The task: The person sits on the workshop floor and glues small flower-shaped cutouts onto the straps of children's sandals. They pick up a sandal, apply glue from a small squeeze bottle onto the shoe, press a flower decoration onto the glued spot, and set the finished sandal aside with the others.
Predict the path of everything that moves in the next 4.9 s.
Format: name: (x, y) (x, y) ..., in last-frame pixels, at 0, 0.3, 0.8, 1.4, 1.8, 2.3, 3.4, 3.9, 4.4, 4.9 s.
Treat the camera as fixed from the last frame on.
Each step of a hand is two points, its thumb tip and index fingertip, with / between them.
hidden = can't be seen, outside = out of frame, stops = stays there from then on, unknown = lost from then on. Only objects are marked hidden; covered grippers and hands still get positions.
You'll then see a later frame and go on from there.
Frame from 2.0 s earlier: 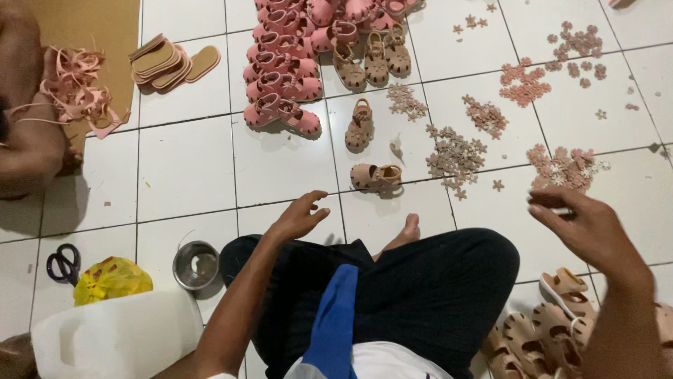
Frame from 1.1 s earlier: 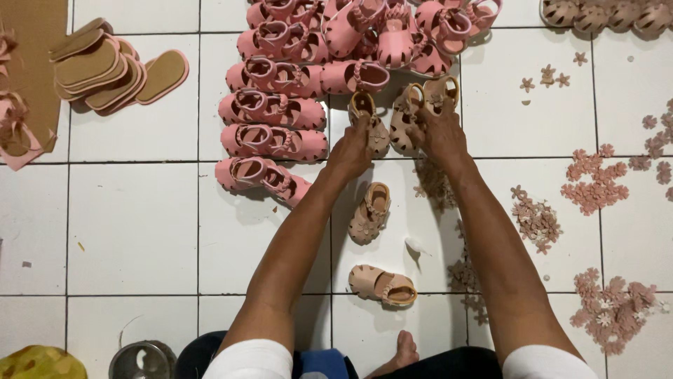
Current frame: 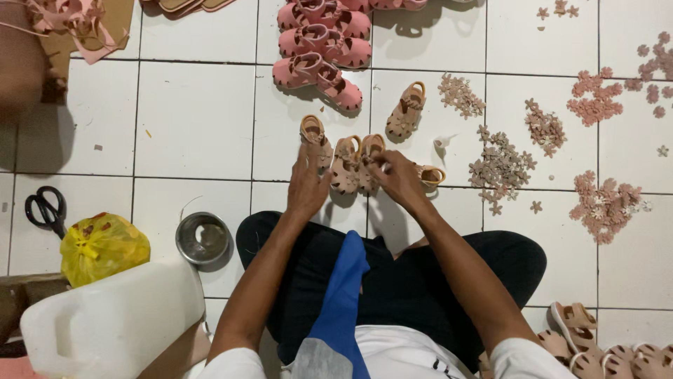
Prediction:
beige child's sandal: (316, 142) (296, 128) stops
beige child's sandal: (345, 165) (343, 163) (318, 148) (322, 151) stops
beige child's sandal: (371, 161) (371, 156) (344, 135) (348, 142) stops
beige child's sandal with plain toe: (424, 176) (407, 173) (385, 154) (381, 150) stops
bunch of small beige flower cutouts: (460, 95) (460, 95) (460, 95) (460, 95) (460, 95) (460, 95) (460, 95) (448, 94) (495, 100) (432, 190)
left hand: (334, 166)/(319, 135) (373, 190)/(395, 169) (343, 167)/(359, 137) (380, 241)/(357, 239) (358, 263)/(329, 247) (368, 236)/(363, 214) (357, 246)/(363, 211) (343, 250)/(357, 219) (346, 237)/(366, 209) (358, 221)/(375, 194)
right hand: (367, 164)/(376, 151) (406, 166)/(429, 159) (382, 165)/(388, 141) (414, 245)/(419, 227) (494, 251)/(496, 234) (441, 187)/(456, 170) (510, 74)/(506, 74) (429, 96)/(431, 82) (491, 75)/(490, 88) (417, 176)/(426, 168)

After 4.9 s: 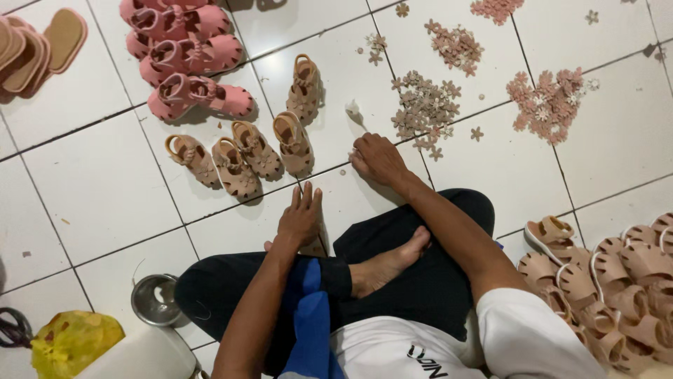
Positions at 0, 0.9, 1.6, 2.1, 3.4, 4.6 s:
bunch of small beige flower cutouts: (365, 160) (365, 160) (365, 160) (365, 160) (353, 156) (347, 150)
left hand: (314, 216)/(321, 182) (308, 230)/(320, 198) (307, 224)/(318, 195) (305, 227)/(319, 193) (322, 211)/(323, 181) (292, 217)/(295, 181)
right hand: (343, 153)/(350, 141) (359, 55)/(361, 40) (367, 49)/(370, 47) (364, 151)/(362, 136) (351, 159)/(365, 136) (432, 64)/(449, 20)

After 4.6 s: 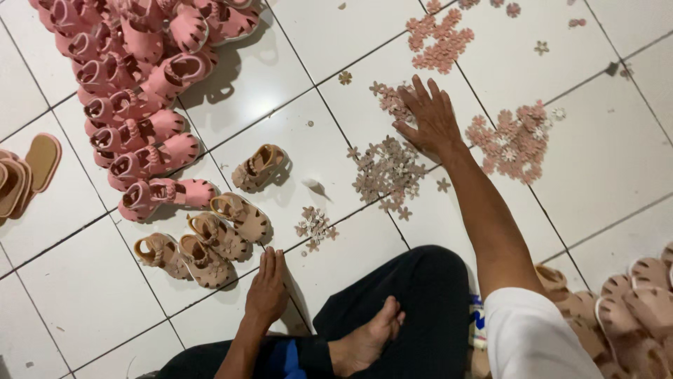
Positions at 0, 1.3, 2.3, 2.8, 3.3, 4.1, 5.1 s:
bunch of dusty pink flower cutouts: (397, 102) (338, 213) (279, 262) (270, 256) stops
left hand: (279, 286)/(277, 248) (291, 268)/(283, 234) (285, 279)/(267, 257) (315, 292)/(306, 264) (315, 286)/(302, 259) (313, 302)/(299, 266) (287, 298)/(277, 279)
right hand: (385, 121)/(394, 78) (314, 200)/(330, 217) (293, 259)/(286, 233) (309, 257)/(306, 247) (317, 242)/(316, 230) (419, 113)/(418, 108) (263, 161)/(273, 143)

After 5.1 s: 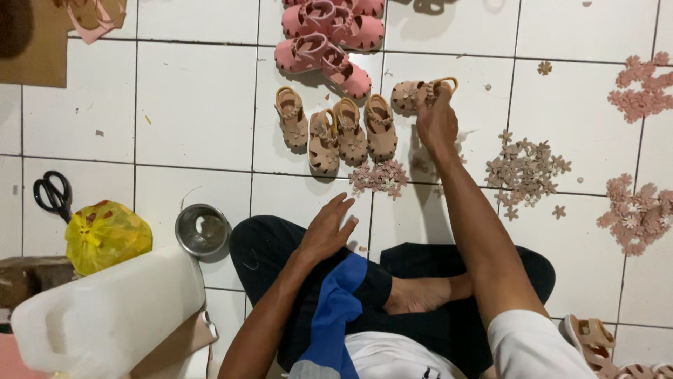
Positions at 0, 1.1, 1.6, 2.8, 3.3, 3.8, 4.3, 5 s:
beige child's sandal with flowers: (419, 96) (376, 223) (368, 220) (388, 240) (397, 239) (398, 242) stops
small white glue squeeze bottle: (457, 139) (457, 139) (457, 139) (503, 261) (487, 278) (487, 280) stops
left hand: (354, 221)/(350, 201) (364, 200)/(386, 194) (353, 193)/(392, 200) (371, 219)/(403, 213) (369, 205)/(411, 209) (371, 207)/(412, 213) (375, 209)/(415, 216) (374, 211)/(417, 217)
right hand: (419, 93)/(436, 83) (382, 219)/(399, 186) (441, 147)/(472, 129) (506, 264)/(509, 248) (486, 271)/(500, 263) stops

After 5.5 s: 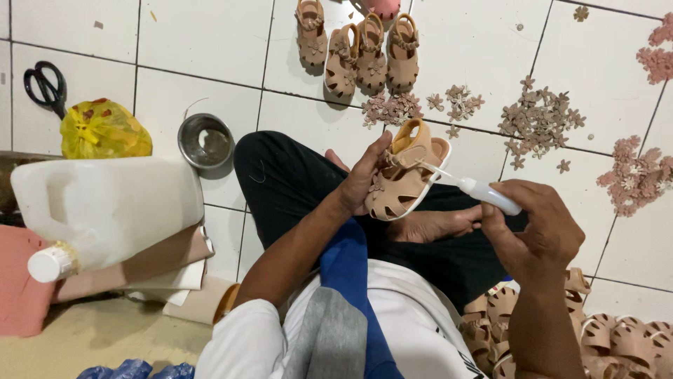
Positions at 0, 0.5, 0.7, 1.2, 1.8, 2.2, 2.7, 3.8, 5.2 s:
beige child's sandal with flowers: (405, 172) (371, 165) (359, 157) (361, 157) (359, 164) (375, 165) (383, 169) (397, 166) (393, 173)
small white glue squeeze bottle: (489, 196) (486, 112) (475, 72) (474, 59) stops
single beige flower cutout: hidden hidden hidden hidden (437, 106) (451, 122) (473, 124) (415, 153) (414, 161)
left hand: (383, 135)/(422, 145) (351, 126)/(389, 141) (340, 119)/(381, 132) (340, 120)/(381, 134) (339, 128)/(379, 140) (358, 129)/(395, 143) (366, 133)/(404, 147) (384, 129)/(417, 142) (385, 138)/(414, 155)
right hand: (487, 198)/(502, 187) (469, 115)/(478, 112) (458, 73)/(468, 70) (471, 84)/(477, 79) (429, 104)/(435, 105) (456, 119)/(456, 113) (482, 117)/(484, 117) (428, 155)/(428, 156) (426, 164)/(430, 163)

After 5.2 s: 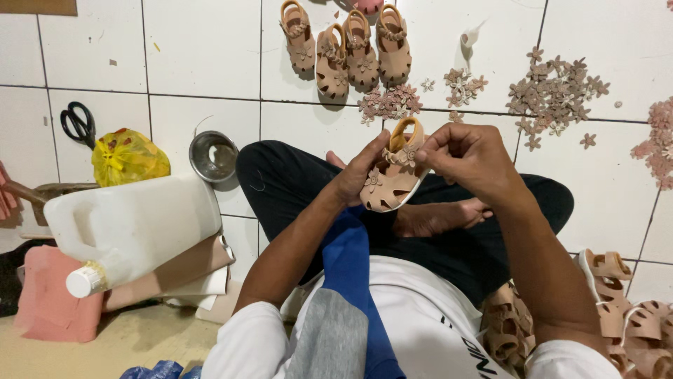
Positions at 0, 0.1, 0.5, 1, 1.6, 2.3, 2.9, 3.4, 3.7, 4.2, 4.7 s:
beige child's sandal with flowers: (394, 168) (395, 167) (397, 175) (389, 195) (388, 198) (386, 191) (386, 190) (392, 184) (400, 170) (402, 163) (385, 146)
single beige flower cutout: (409, 156) (410, 156) (408, 167) (414, 188) (414, 199) (409, 194) (412, 191) (417, 180) (427, 161) (426, 144) (399, 128)
left hand: (382, 134)/(414, 147) (383, 134)/(414, 145) (383, 134)/(415, 152) (399, 148)/(416, 174) (416, 164)/(422, 183) (414, 154)/(414, 179) (412, 155)/(414, 179) (415, 143)/(418, 175) (411, 124)/(429, 154) (396, 122)/(425, 136) (371, 143)/(392, 119)
right hand: (422, 157)/(426, 156) (421, 156)/(426, 155) (446, 151)/(444, 140) (422, 202)/(409, 172) (425, 212)/(421, 201) (417, 207)/(412, 197) (418, 201)/(410, 189) (427, 187)/(419, 179) (447, 164)/(444, 136) (438, 160)/(446, 131) (466, 109)/(483, 90)

